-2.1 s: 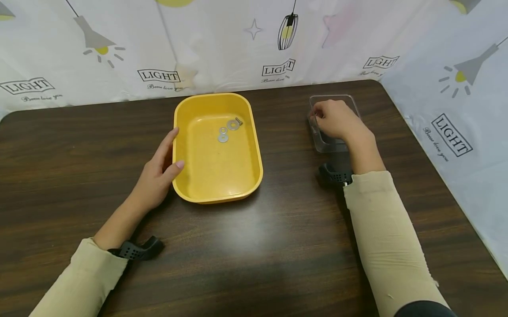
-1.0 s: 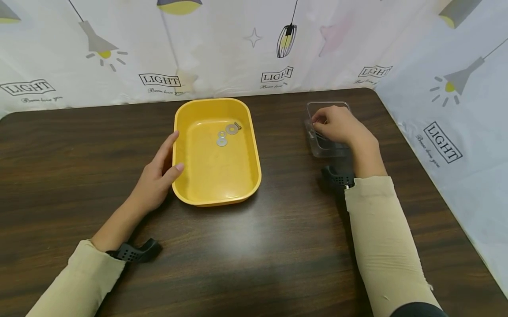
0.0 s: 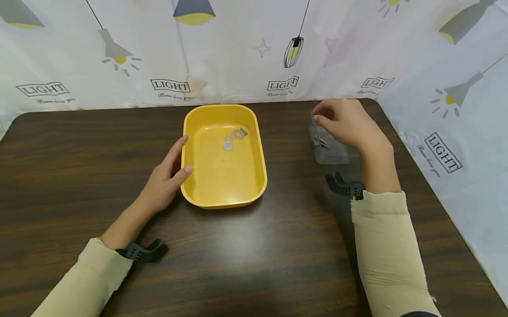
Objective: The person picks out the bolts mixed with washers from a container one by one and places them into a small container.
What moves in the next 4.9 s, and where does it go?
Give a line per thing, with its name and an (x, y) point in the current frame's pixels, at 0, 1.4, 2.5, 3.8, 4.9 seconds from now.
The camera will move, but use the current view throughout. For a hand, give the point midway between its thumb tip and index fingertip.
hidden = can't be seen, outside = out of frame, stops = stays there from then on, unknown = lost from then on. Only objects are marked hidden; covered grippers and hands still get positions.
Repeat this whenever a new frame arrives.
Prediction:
short silver bolt: (244, 132) hidden hidden (225, 118) (292, 124)
right hand: (319, 119) (241, 125) (239, 129) (231, 119) (298, 123)

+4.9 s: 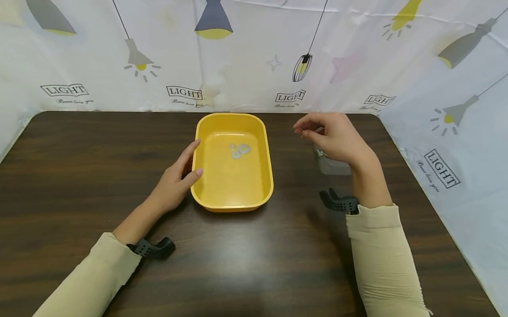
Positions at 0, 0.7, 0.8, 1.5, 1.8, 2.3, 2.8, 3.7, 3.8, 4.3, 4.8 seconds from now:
short silver bolt: (300, 133) (326, 127) (330, 127) (333, 132) hidden hidden hidden hidden hidden hidden hidden
right hand: (305, 133) (331, 126) (334, 126) (337, 131) (337, 132) (330, 139) (327, 141) stops

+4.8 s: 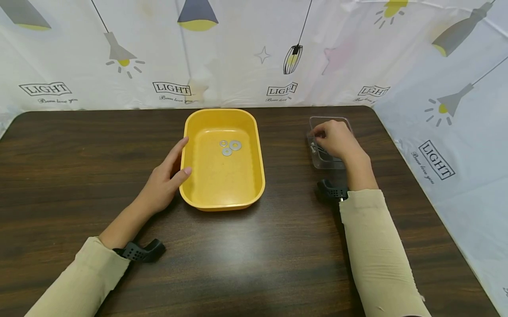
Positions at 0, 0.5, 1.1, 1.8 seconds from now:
right hand: (319, 137) (320, 137) (320, 134) (320, 123)

